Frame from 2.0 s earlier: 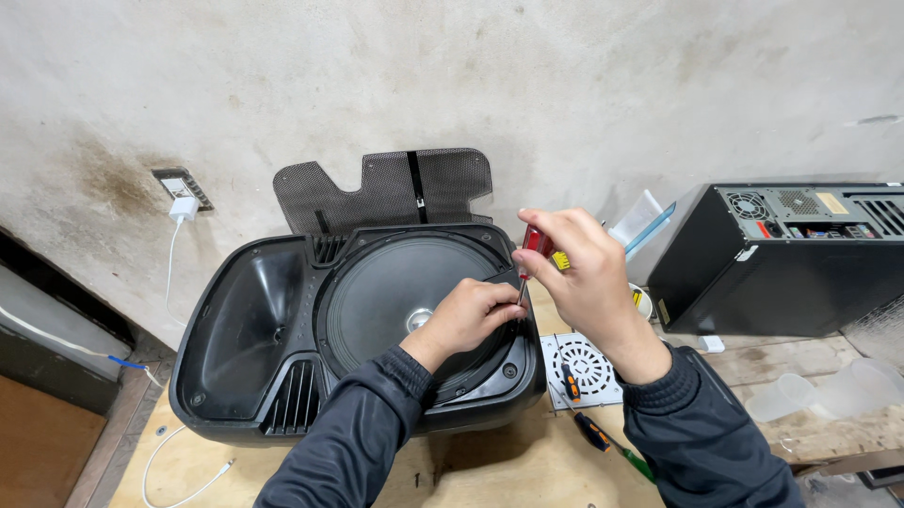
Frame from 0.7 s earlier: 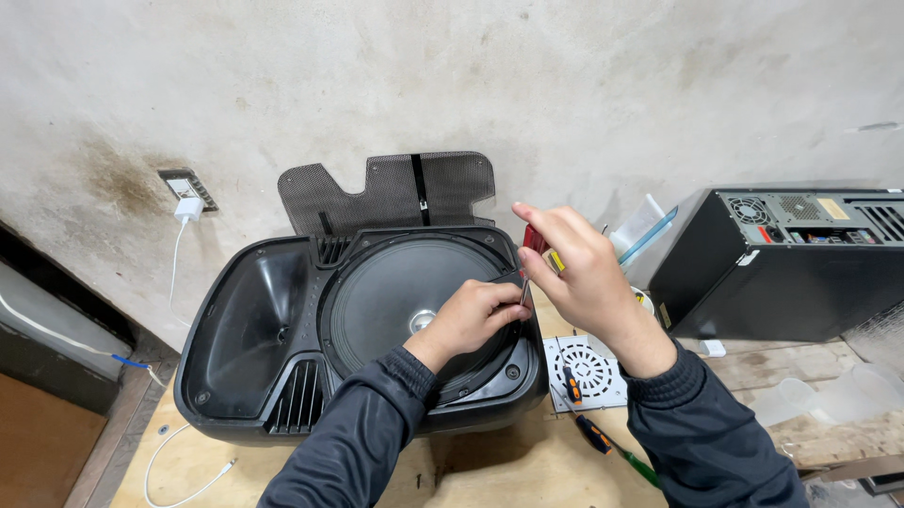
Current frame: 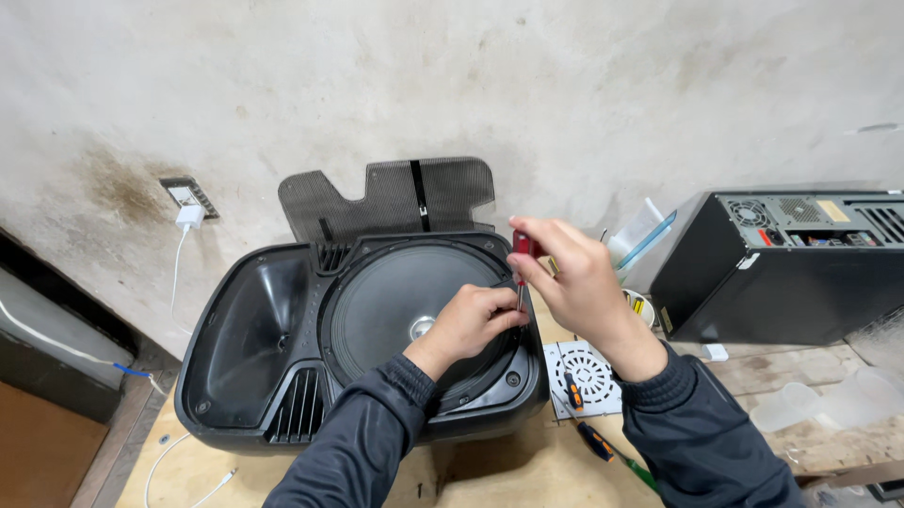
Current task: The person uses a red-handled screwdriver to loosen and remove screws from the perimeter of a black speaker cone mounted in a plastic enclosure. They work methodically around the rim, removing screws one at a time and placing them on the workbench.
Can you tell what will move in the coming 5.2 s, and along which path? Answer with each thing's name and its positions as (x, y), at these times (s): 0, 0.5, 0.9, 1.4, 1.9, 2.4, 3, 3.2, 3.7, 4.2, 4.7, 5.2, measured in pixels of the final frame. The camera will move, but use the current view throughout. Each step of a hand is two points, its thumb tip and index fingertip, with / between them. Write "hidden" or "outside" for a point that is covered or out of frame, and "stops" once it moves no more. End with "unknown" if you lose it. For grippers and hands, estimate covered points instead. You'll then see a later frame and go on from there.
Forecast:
right hand: (511, 255)/(512, 226) (513, 253)/(511, 221) (515, 251)/(513, 219) (516, 250)/(515, 217) (511, 252)/(511, 217) (511, 256)/(511, 221) (515, 249)/(507, 216) (516, 245)/(509, 211) (514, 249)/(502, 211) (517, 244)/(522, 232) (517, 237)/(527, 233) (511, 236)/(532, 227)

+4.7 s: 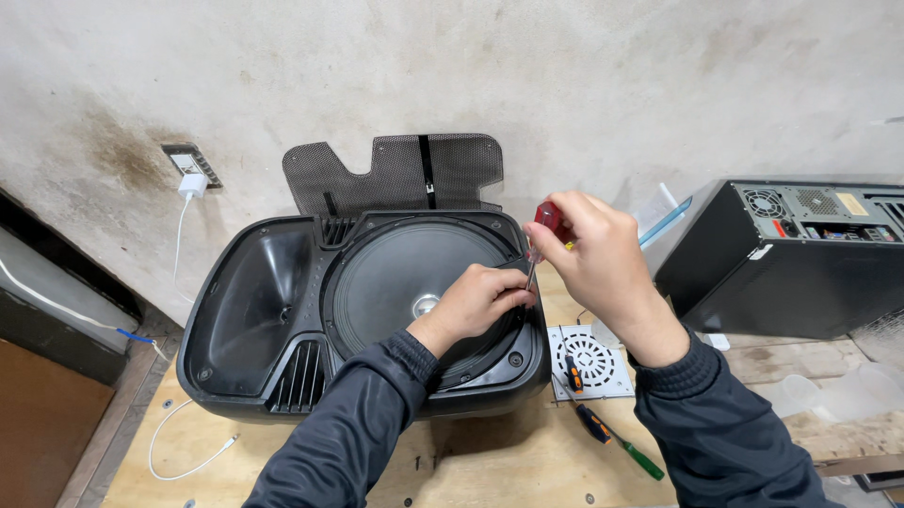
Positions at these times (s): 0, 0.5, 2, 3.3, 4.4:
right hand: (533, 219)/(545, 215) (527, 217)/(549, 209) (529, 223)/(529, 197) (527, 223)/(546, 203) (521, 222)/(528, 186)

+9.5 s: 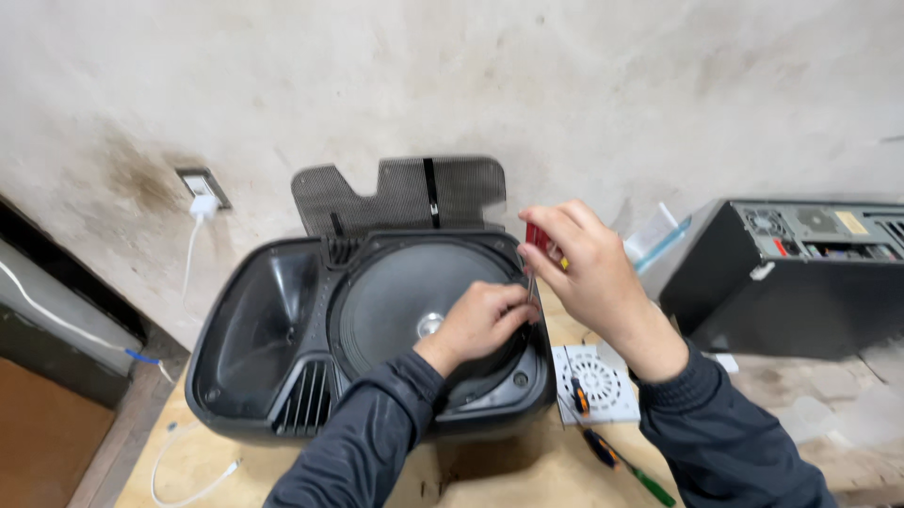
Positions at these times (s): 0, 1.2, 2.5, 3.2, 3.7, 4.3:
left hand: (539, 309)/(534, 317) (537, 304)/(535, 309) (532, 300)/(536, 302) stops
right hand: (525, 244)/(525, 214) (537, 236)/(526, 199) (536, 235)/(530, 198) (539, 232)/(532, 203) (541, 229)/(533, 203) (541, 228)/(533, 194)

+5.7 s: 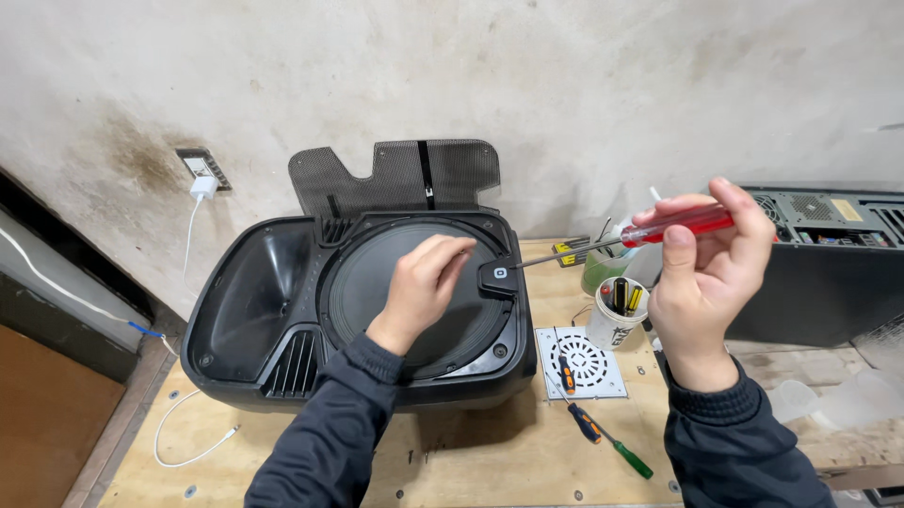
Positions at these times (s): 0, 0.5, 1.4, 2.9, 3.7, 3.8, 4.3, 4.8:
red-handled screwdriver: (633, 234) (648, 288) (493, 297) (345, 292) (324, 304) (326, 301) (339, 303) (337, 308)
left hand: (464, 253)/(472, 245) (468, 464)/(460, 475) (414, 472)/(413, 468) (364, 345)/(368, 347) (368, 348)/(366, 348) (364, 346)/(364, 345) (371, 342)/(363, 347) (369, 347)/(372, 346)
right hand: (681, 224)/(715, 192) (696, 278)/(725, 244) (527, 279)/(544, 238) (333, 284)/(341, 235) (320, 290)/(310, 256) (320, 287)/(310, 256) (321, 271)/(339, 270) (332, 279)/(321, 259)

